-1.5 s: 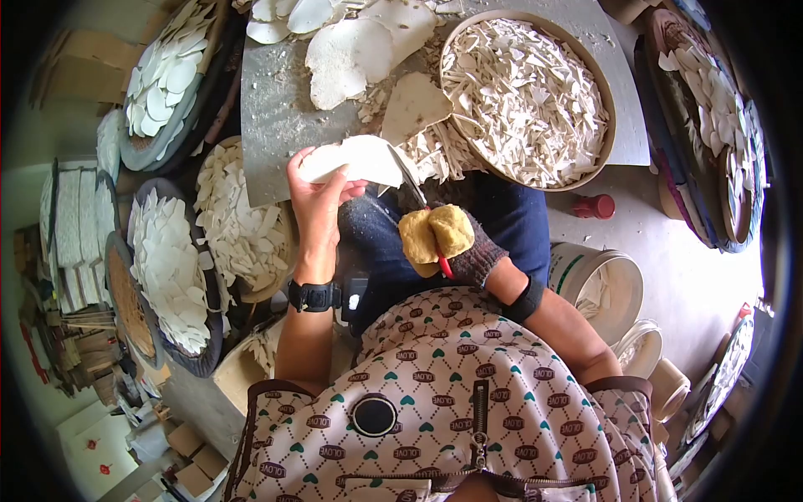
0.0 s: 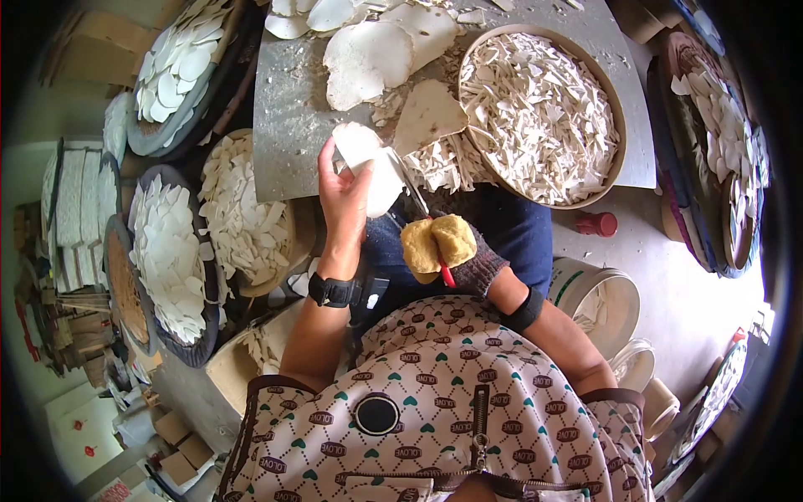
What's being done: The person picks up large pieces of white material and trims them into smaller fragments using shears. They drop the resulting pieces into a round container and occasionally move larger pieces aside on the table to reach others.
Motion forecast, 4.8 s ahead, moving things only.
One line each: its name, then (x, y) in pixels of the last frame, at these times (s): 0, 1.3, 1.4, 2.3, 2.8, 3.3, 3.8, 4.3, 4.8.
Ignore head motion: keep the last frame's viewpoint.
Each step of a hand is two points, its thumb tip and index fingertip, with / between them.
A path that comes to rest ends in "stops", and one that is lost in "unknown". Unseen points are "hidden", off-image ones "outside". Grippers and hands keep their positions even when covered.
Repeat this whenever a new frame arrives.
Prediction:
shears with padded red handles: (429, 226) (410, 237) (409, 235) (399, 224) (433, 193) (412, 243) (411, 236) (414, 232) (420, 227)
narrow white slice: (369, 168) (340, 161) (344, 163) (337, 152) (328, 182) (346, 189) (334, 203) (339, 215) (374, 214)
left hand: (373, 165)/(342, 137) (336, 166)/(348, 164) (337, 169)/(353, 167) (335, 160)/(338, 146) (321, 178)/(324, 167) (347, 192)/(337, 172) (338, 215)/(317, 183) (336, 235)/(322, 205) (366, 235)/(356, 204)
right hand: (429, 245)/(415, 237) (426, 254)/(410, 246) (422, 256)/(406, 247) (416, 241)/(391, 222) (450, 201)/(428, 209) (424, 254)/(409, 249) (419, 237)/(402, 251) (426, 233)/(409, 238) (410, 252)/(406, 240)

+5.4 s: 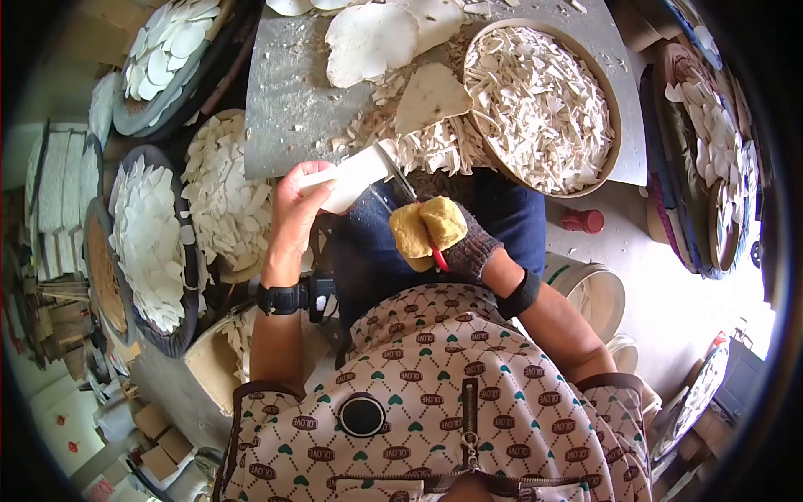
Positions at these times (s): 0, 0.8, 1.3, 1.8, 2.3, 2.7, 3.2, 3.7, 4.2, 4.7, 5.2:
shears with padded red handles: (420, 208) (430, 259) (423, 247) (403, 242) (427, 241) (435, 231) (436, 231) (450, 212) (459, 206) (476, 203) (478, 205)
triangular off-white slice: (432, 98) (436, 89) (263, 171) (231, 395) hidden hidden hidden hidden hidden hidden hidden
large rounded white slice: (370, 41) (370, 41) (370, 41) (370, 41) (370, 41) (374, 38) (316, 35) (354, 82) (389, 103) (409, 111) (409, 111)
left hand: (333, 183)/(330, 168) (417, 130)/(419, 100) (258, 196)/(270, 188) (226, 314)/(222, 309) (323, 108)/(325, 100) (386, 69)/(352, 36) (297, 62)/(300, 52) (333, 110)/(322, 85) (370, 134)/(347, 95) (405, 148)/(374, 105) (401, 152)/(374, 108)
right hand: (411, 240)/(405, 227) (423, 277)/(412, 261) (417, 250)/(410, 249) (402, 242)/(387, 243) (426, 251)/(417, 242) (433, 250)/(423, 233) (436, 246)/(426, 239) (458, 201)/(446, 209) (471, 214)/(455, 203) (463, 212)/(452, 213) (472, 208)/(458, 229)

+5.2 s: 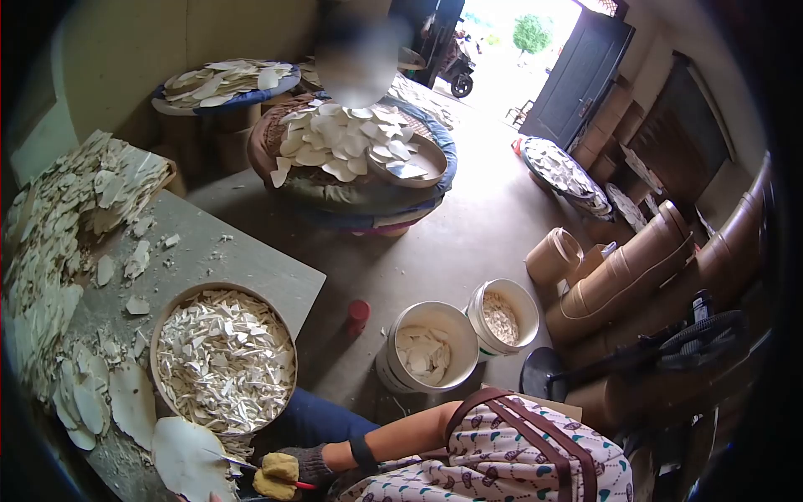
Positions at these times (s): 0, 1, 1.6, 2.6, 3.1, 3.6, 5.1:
shears with padded red handles: (263, 472) (263, 479) (260, 480) (256, 484) (267, 487) (262, 490) (250, 487)
large rounded white slice: (192, 459) (194, 469) (203, 470) (167, 474) (170, 489) (190, 486) outside
left hand: (211, 497)/(180, 486) outside/(171, 491) (205, 501)/(177, 489) outside/(159, 495) outside outside outside
right hand: (262, 479)/(277, 490) (268, 474)/(261, 480) (283, 501)/(271, 500) (257, 475)/(248, 486) (274, 484)/(267, 492) (278, 499)/(267, 501) (272, 498)/(258, 495)

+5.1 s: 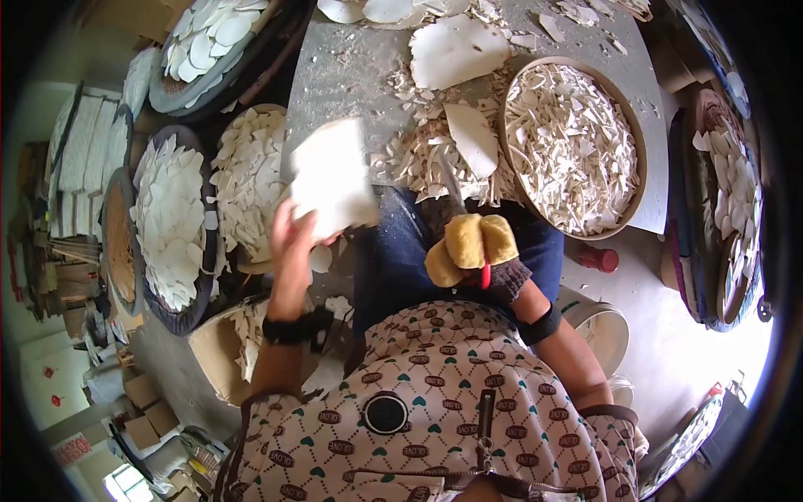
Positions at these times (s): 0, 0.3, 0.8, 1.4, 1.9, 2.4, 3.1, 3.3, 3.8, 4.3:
shears with padded red handles: (465, 222) (447, 257) (454, 312) (491, 237) (491, 218) (477, 230) (482, 227) (479, 232) stops
large rounded white slice: (333, 178) (219, 331) hidden hidden hidden hidden hidden hidden hidden hidden
half-moon white offcut: (473, 137) (473, 137) (482, 144) (417, 133) (443, 169) (421, 158) (431, 162) (427, 161) (430, 169) (442, 180)
left hand: (314, 214)/(310, 195) (248, 287)/(248, 277) (491, 167)/(477, 128) (390, 155)/(393, 139) (419, 189)/(404, 157) (418, 165)/(391, 137) (427, 167)/(388, 129) (430, 161)/(390, 128) (431, 165)/(401, 132) (441, 175)/(418, 143)
right hand: (464, 254)/(454, 233) (447, 279)/(441, 270) (451, 317)/(451, 301) (499, 243)/(485, 241) (466, 241)/(465, 223) (455, 260)/(456, 243) (478, 247)/(465, 238) (463, 263)/(456, 248) (458, 260)/(453, 246) (462, 245)/(457, 237)

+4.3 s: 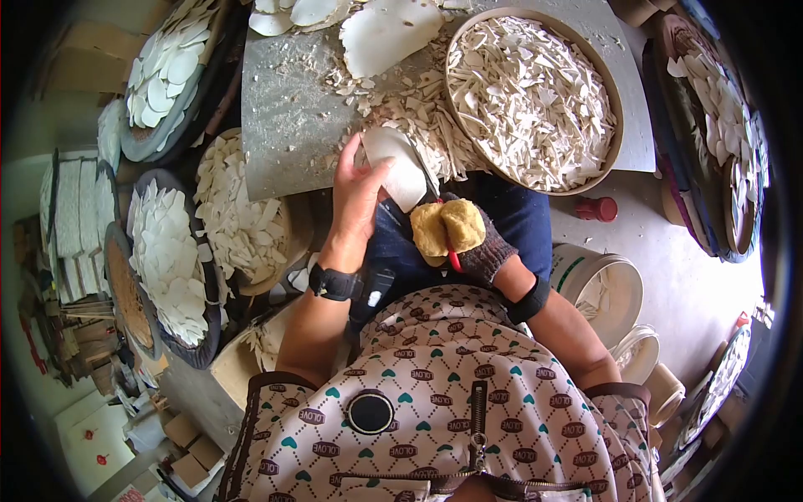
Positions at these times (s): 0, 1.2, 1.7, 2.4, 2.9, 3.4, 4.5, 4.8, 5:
shears with padded red handles: (442, 207) (445, 208) (450, 207) (438, 218) (436, 216) (445, 223) (471, 234) (458, 231) (454, 237)
half-moon white offcut: (395, 167) (391, 182) (397, 191) (355, 149) (377, 159) (374, 153) hidden hidden hidden
left hand: (389, 162)/(363, 135) (392, 182)/(384, 144) (390, 199)/(397, 156) (344, 154)/(321, 132) (368, 160)/(357, 128) (362, 151)/(346, 116) (405, 69)/(406, 63) (357, 46)/(333, 38) (362, 31)/(358, 27)
right hand: (431, 229)/(425, 221) (432, 232)/(428, 227) (439, 239)/(430, 223) (431, 236)/(423, 232) (445, 223)/(430, 219) (432, 249)/(432, 229) (465, 250)/(457, 244) (454, 254)/(451, 243) (450, 259)/(447, 248)

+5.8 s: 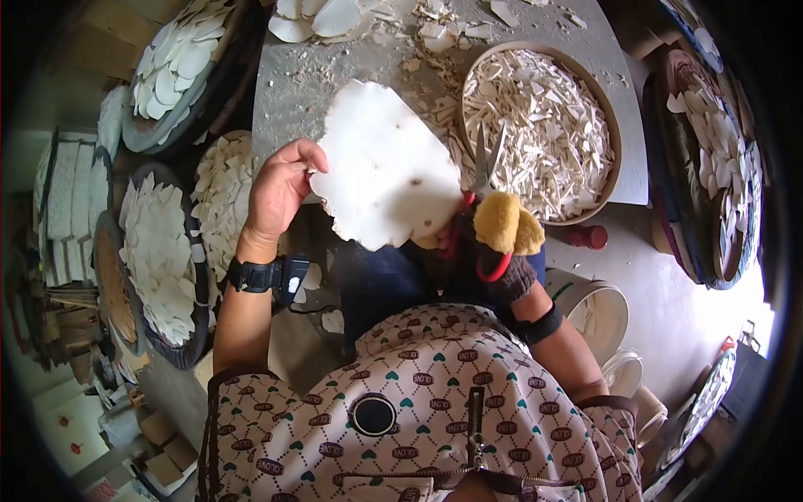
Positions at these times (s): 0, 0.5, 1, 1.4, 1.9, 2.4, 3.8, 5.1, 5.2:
shears with padded red handles: (484, 207) (470, 211) (462, 231) (473, 218) (467, 216) (460, 227) (461, 231) (437, 237) (437, 235)
large white slice with brown spots: (384, 167) (389, 165) (364, 176) (397, 206) (388, 177) (385, 164) (398, 176) (377, 146) (388, 153)
left hand: (304, 165)/(317, 165) (382, 222)/(375, 203) (339, 220)/(325, 194) (360, 240)/(351, 204) (351, 210)/(321, 176) (350, 191)/(314, 160) (362, 188)/(342, 145) (344, 169)/(309, 132) (355, 176)/(323, 137)
right hand: (469, 233)/(455, 207) (461, 236)/(449, 208) (471, 242)/(456, 232) (456, 245)/(442, 231) (442, 249)/(441, 224) (450, 253)/(441, 239) (443, 253)/(439, 242) (446, 251)/(434, 242) (447, 241)/(433, 233)

